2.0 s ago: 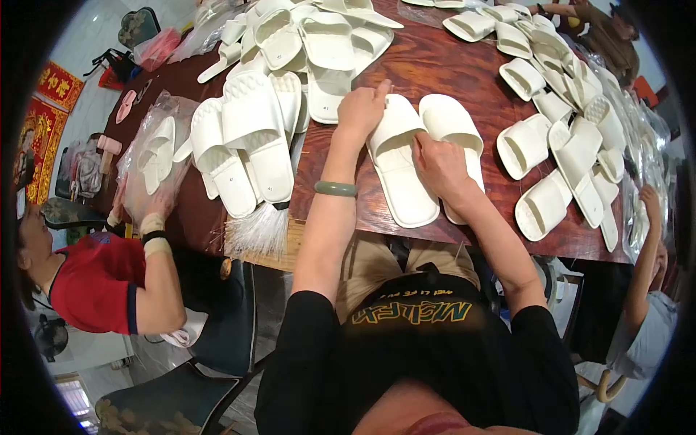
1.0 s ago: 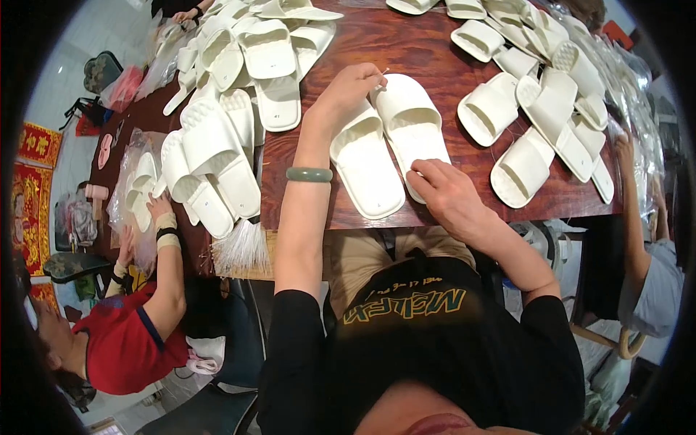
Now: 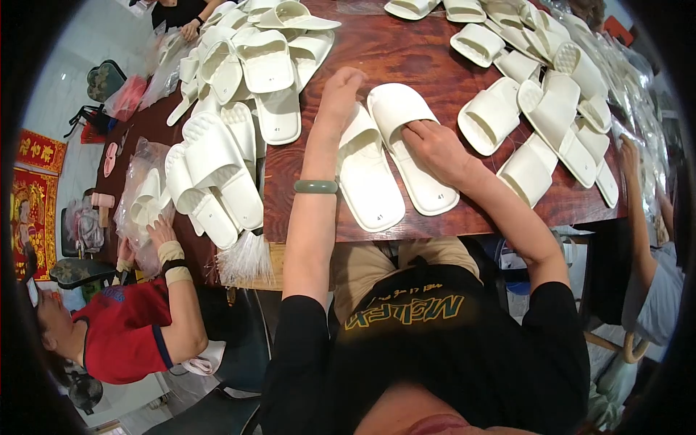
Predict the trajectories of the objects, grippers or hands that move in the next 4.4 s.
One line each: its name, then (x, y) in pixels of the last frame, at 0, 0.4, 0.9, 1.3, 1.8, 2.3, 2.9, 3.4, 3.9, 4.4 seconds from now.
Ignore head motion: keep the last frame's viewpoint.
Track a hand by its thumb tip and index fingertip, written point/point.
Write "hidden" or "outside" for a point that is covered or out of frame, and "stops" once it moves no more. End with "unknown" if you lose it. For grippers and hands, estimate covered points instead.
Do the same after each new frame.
thin clear plastic tie: hidden hidden hidden (370, 59) (371, 68) (372, 77) (375, 73) (375, 73) (380, 80) (381, 80)
left hand: (364, 76)/(371, 79) (373, 84)/(380, 89) (387, 95)/(392, 97) (376, 69)/(381, 71) (369, 72)/(375, 73) (362, 71)/(369, 72) (356, 71)/(363, 77) (358, 71)/(366, 77) (369, 79)/(377, 84) (377, 75)/(381, 84)
right hand: (416, 145)/(413, 138) (415, 140)/(409, 132) (414, 141)/(401, 133) (410, 112)/(404, 102) (382, 82)/(377, 77) (387, 85)/(384, 85) (388, 77)/(388, 79) (387, 78)/(387, 80) stops

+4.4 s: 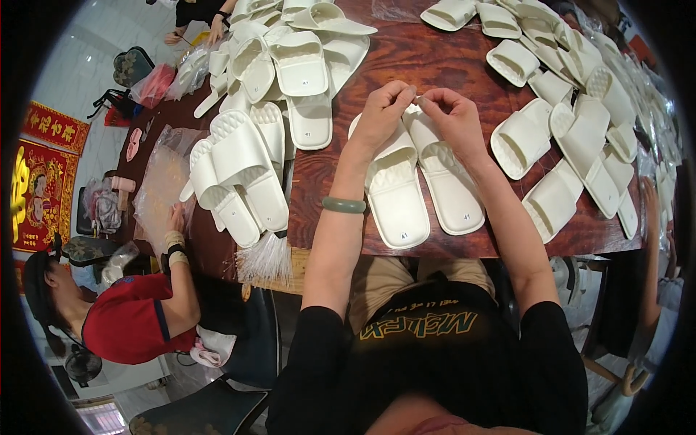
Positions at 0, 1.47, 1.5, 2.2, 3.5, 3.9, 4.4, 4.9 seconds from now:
white slide slipper: (394, 185) (394, 185) (394, 185) (394, 185) (189, 122) hidden hidden hidden
white slide slipper: (445, 172) (445, 172) (445, 172) (445, 172) (232, 103) (232, 115) hidden hidden
left hand: (413, 90)/(416, 99) (415, 96)/(418, 105) (416, 96)/(419, 105) (283, 140)/(311, 158) (210, 101)/(200, 115) (213, 121)/(210, 127) (428, 155)/(448, 163) (507, 185)/(501, 159)
right hand: (422, 99)/(422, 102) (425, 102)/(427, 102) (425, 100)/(428, 100) (446, 92)/(442, 99) (426, 106)/(430, 109) (426, 111)/(430, 113) (387, 160)/(375, 149) (551, 201)/(564, 181)

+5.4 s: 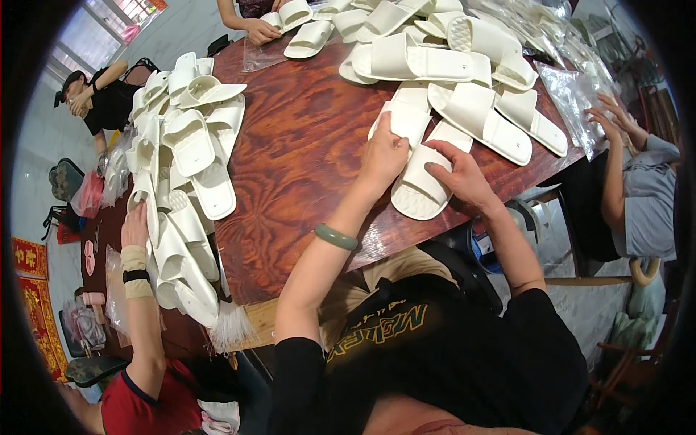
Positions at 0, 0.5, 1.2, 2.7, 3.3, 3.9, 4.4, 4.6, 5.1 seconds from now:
white slide slipper: (400, 122) (366, 168) (296, 173) (296, 173) (296, 173) (310, 167) (307, 163) (303, 161) (310, 159)
white slide slipper: (431, 171) (387, 215) (282, 232) (299, 214) stops
thin clear plastic tie: hidden hidden hidden (255, 186) (278, 178) hidden hidden hidden hidden
left hand: (405, 141)/(382, 109) (335, 182)/(346, 159) (295, 187)/(323, 164) (245, 177)/(251, 182) (271, 178)/(271, 181) (279, 131)/(285, 135) stops
right hand: (428, 166)/(424, 147) (391, 218)/(381, 178) (356, 250)/(340, 247) (316, 189)/(313, 185) (314, 189)/(313, 186) (373, 196)/(354, 186) (349, 202)/(342, 200) (339, 186)/(331, 186) (334, 162)/(328, 160)

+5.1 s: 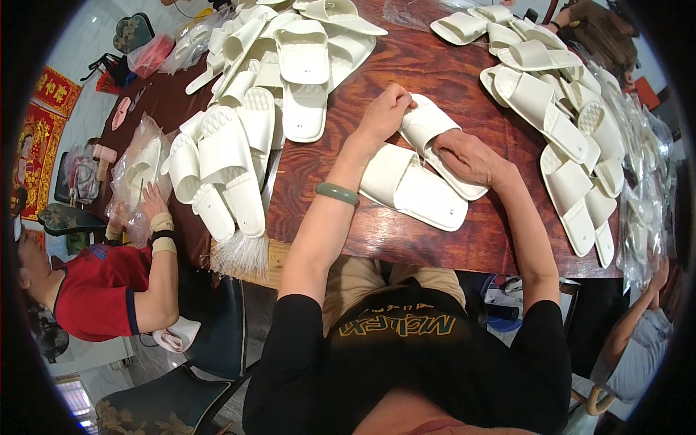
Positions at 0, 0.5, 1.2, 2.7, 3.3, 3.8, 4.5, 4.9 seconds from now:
thin clear plastic tie: hidden hidden (417, 97) hidden hidden hidden (396, 92) (411, 93)
left hand: (408, 95)/(408, 99) (427, 103)/(429, 105) (412, 94)/(416, 92) (389, 97)/(393, 101) (394, 91)/(398, 90) (404, 97)/(406, 99) (393, 92)/(397, 96) (410, 97)/(414, 98)
right hand: (446, 154)/(440, 149) (444, 152)/(440, 150) (426, 97)/(421, 88) (442, 203)/(436, 185) (458, 213)/(454, 203) (472, 185)/(473, 179) (440, 151)/(441, 149) (440, 152)/(438, 148)

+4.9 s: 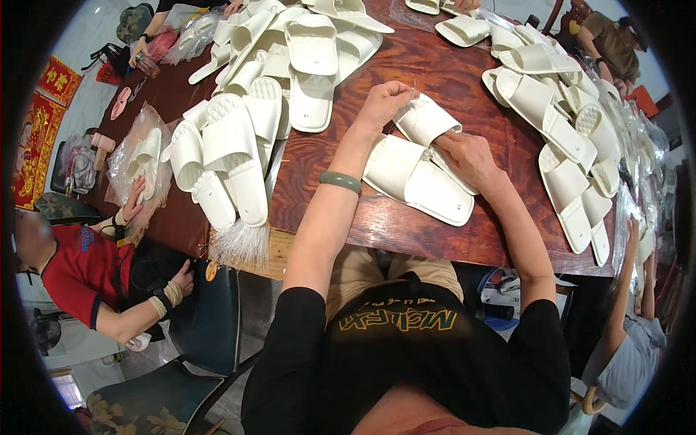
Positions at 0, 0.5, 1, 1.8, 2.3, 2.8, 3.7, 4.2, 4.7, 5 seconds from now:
left hand: (414, 93)/(418, 94) (412, 83)/(418, 88) (409, 86)/(412, 91) (401, 84)/(405, 91) (401, 88)/(403, 96) (413, 92)/(413, 90) (415, 90)/(415, 89) stops
right hand: (442, 148)/(440, 143) (443, 88)/(440, 84) (434, 82)/(421, 76) (412, 94)/(411, 94) (413, 98)/(409, 97) (418, 96)/(414, 98) (422, 95)/(419, 95) stops

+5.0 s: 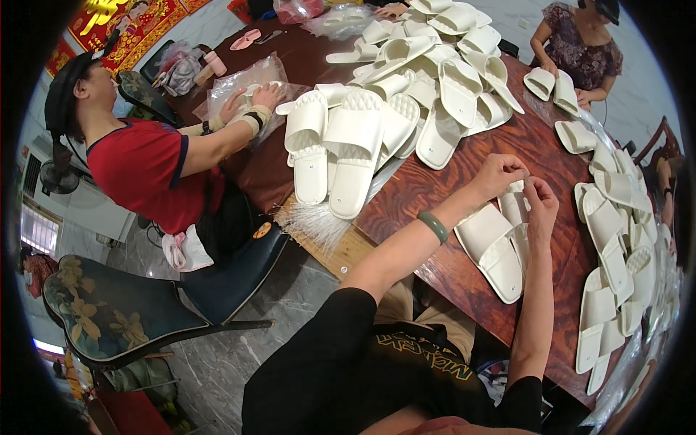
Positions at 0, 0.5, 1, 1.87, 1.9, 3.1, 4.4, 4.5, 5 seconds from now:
white slide slipper: hidden hidden hidden (570, 296) (570, 296) (570, 296) (549, 294) (550, 294) (484, 262)
white slide slipper: (607, 237) (607, 237) (607, 237) (607, 237) (607, 237) (607, 237) (612, 268) (610, 262) (548, 284)
thin clear plastic tie: (527, 177) (528, 178) (525, 175) (458, 226) (449, 232) hidden hidden hidden hidden
left hand: (526, 174)/(526, 174) (524, 177)/(524, 176) (522, 174)/(524, 171) (421, 343)/(439, 341) (472, 331)/(489, 329) (377, 63)/(375, 65) (548, 304)/(542, 250) (549, 301)/(543, 255) (477, 255)/(478, 212)
right hand: (528, 181)/(526, 180) (528, 183)/(525, 182) (525, 179)/(521, 178) (542, 179)/(534, 179) (542, 180)/(534, 181) (532, 183)/(529, 181) (602, 277)/(607, 279) (598, 269)/(603, 273) (541, 282)/(545, 285)

